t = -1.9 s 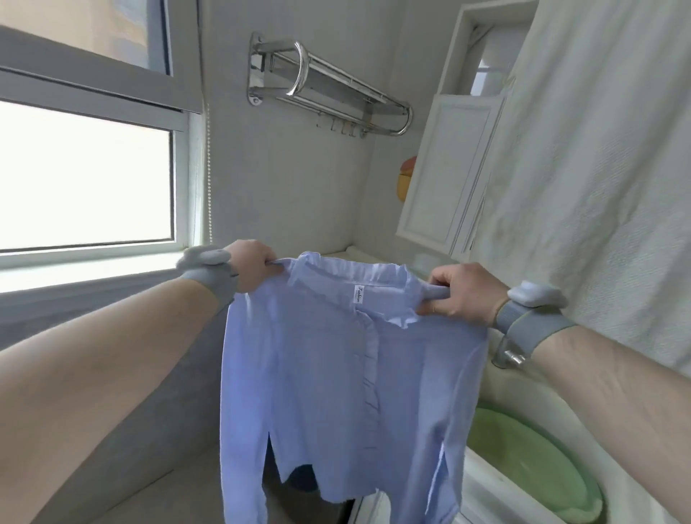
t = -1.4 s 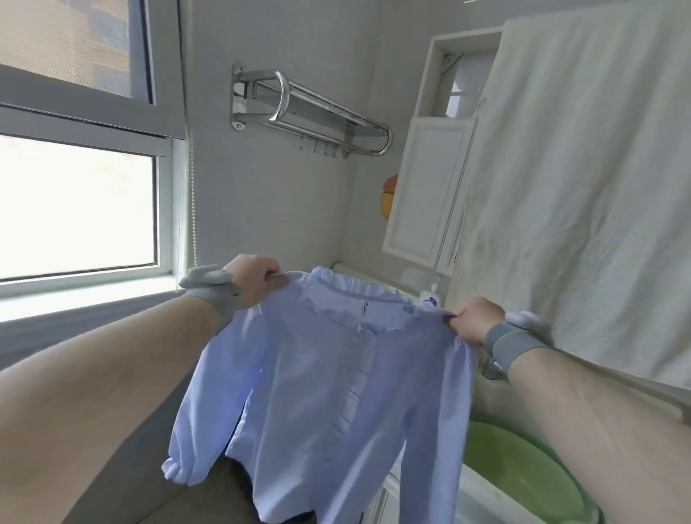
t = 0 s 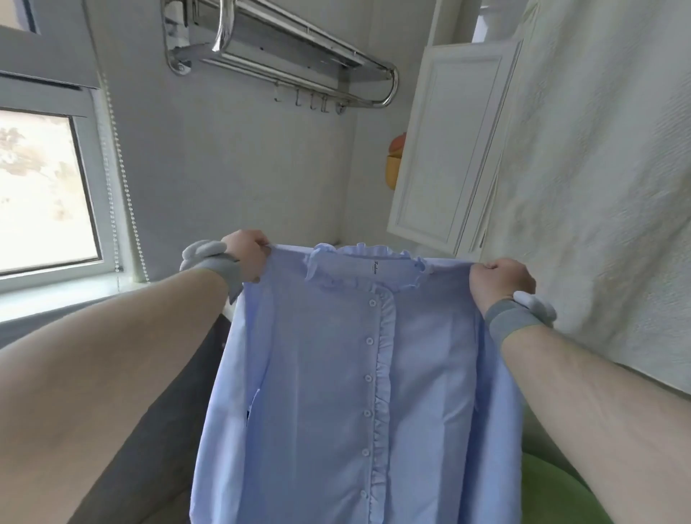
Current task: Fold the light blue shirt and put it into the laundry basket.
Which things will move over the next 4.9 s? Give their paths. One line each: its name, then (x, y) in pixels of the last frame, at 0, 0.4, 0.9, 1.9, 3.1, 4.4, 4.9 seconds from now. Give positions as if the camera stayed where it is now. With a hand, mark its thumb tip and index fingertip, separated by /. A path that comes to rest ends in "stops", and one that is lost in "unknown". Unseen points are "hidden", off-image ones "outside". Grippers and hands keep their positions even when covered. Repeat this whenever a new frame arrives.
light blue shirt: (367, 400) (364, 354) (340, 329) (326, 318) (309, 293) (332, 322) (333, 321)
left hand: (261, 247)/(266, 247) (275, 254)/(282, 249) (297, 258)/(300, 261) (269, 285)/(265, 284) (269, 238)/(272, 240) (278, 280)/(272, 277) (283, 260)/(278, 254)
right hand: (489, 273)/(485, 287) (441, 267)/(438, 274) (390, 268)/(395, 275) (306, 281)/(313, 270) (294, 262)/(297, 267) (367, 304)/(369, 304) (379, 300)/(390, 297)

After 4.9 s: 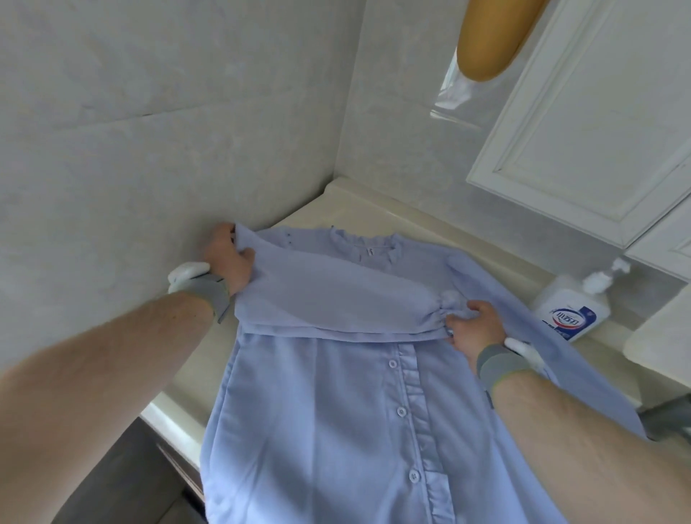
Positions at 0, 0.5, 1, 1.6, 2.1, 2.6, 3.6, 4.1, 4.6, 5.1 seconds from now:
light blue shirt: (373, 373) (355, 372) (364, 373) (382, 358) (398, 372) (426, 401) (364, 367) (362, 372) (365, 388) (378, 423)
left hand: (250, 248)/(235, 232) (312, 307)/(289, 281) (388, 311)/(374, 275) (562, 412)/(566, 385) (571, 422)/(560, 399) (589, 279)/(560, 266) (268, 256)/(267, 255) (260, 264)/(244, 247) (239, 349)/(208, 335) (221, 429)/(203, 432)
right hand: (449, 319)/(460, 306) (386, 332)/(392, 310) (430, 340)/(436, 316) (656, 472)/(644, 474) (679, 482)/outside (523, 366)/(521, 325) (478, 319)/(484, 312) (487, 348)/(475, 317) (492, 399)/(489, 401) (541, 512)/(531, 512)

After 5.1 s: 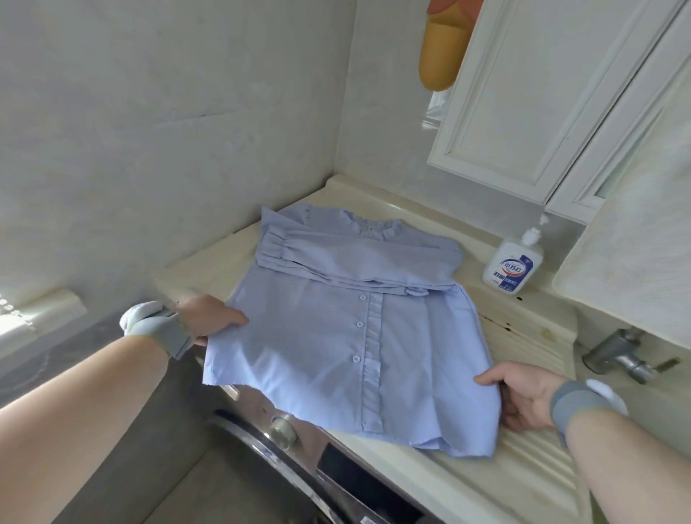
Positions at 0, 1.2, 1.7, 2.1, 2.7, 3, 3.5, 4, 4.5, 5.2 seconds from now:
light blue shirt: (356, 324) (384, 312) (364, 277) (362, 287) (363, 289) (370, 286) (369, 300) (416, 325) (420, 318) (418, 237)
left hand: (246, 323)/(234, 329) (229, 263)/(245, 270) (260, 222)/(272, 226) (266, 236)/(269, 244) (238, 310)/(234, 315) (249, 297)/(250, 307) (319, 234)/(291, 214) (401, 248)/(389, 204) (369, 284)/(380, 276) (351, 151)/(334, 148)
right hand: (475, 386)/(471, 392) (565, 289)/(557, 292) (477, 236)/(474, 237) (467, 268)/(487, 265) (484, 333)/(482, 340) (494, 324)/(495, 316) (463, 278)/(453, 275) (413, 246)/(418, 224) (425, 231)/(431, 239) (524, 134)/(521, 154)

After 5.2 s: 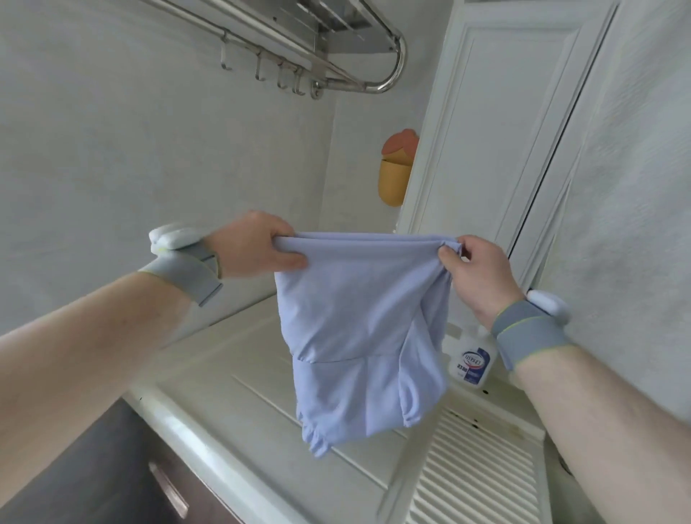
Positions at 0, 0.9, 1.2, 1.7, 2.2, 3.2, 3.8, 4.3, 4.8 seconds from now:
light blue shirt: (362, 330) (336, 347) (323, 407) (330, 406) (334, 393) (332, 414) (330, 407) (337, 414) outside
left hand: (303, 260)/(289, 257) (279, 345)/(279, 330) (269, 428)/(271, 403) (281, 401)/(272, 407) (292, 364)/(283, 374) (326, 408)/(318, 380) (287, 371)/(269, 397) (308, 382)/(298, 394) (463, 498)/(453, 499)
right hand: (440, 247)/(442, 261) (391, 339)/(392, 349) (387, 403)/(395, 425) (364, 430)/(378, 399) (377, 384)/(379, 392) (338, 405)/(356, 388) (373, 398)/(392, 428) (387, 410)/(404, 427) outside

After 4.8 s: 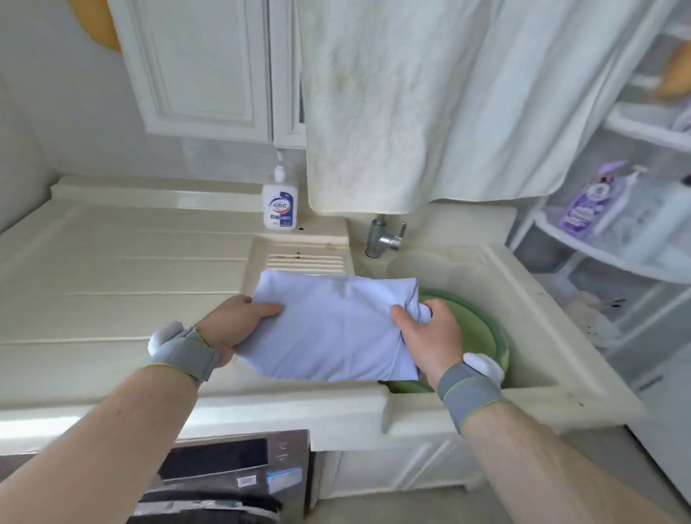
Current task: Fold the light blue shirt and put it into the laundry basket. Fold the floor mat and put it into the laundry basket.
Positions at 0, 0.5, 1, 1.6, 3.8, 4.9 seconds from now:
light blue shirt: (333, 327) outside outside hidden hidden hidden
left hand: (283, 309)/(279, 315) outside/(665, 406) outside unknown
right hand: (393, 307)/(409, 315) outside outside unknown

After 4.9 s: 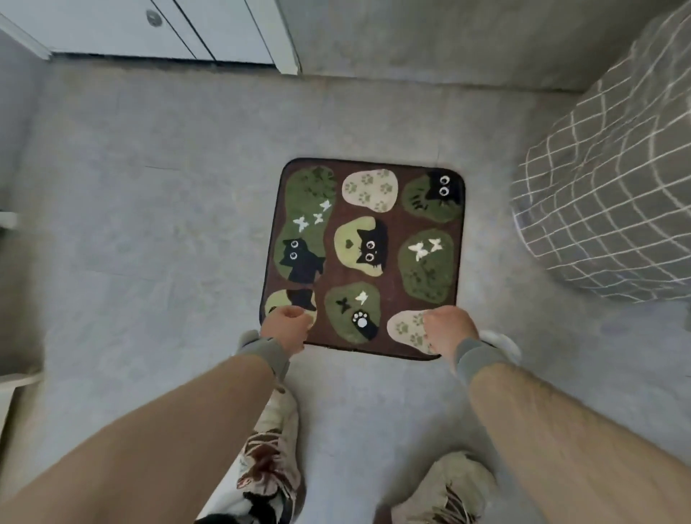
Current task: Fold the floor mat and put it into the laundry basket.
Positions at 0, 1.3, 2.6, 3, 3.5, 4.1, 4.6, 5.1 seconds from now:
brown cat-pattern floor mat: (364, 257) (309, 289) hidden hidden hidden hidden hidden hidden

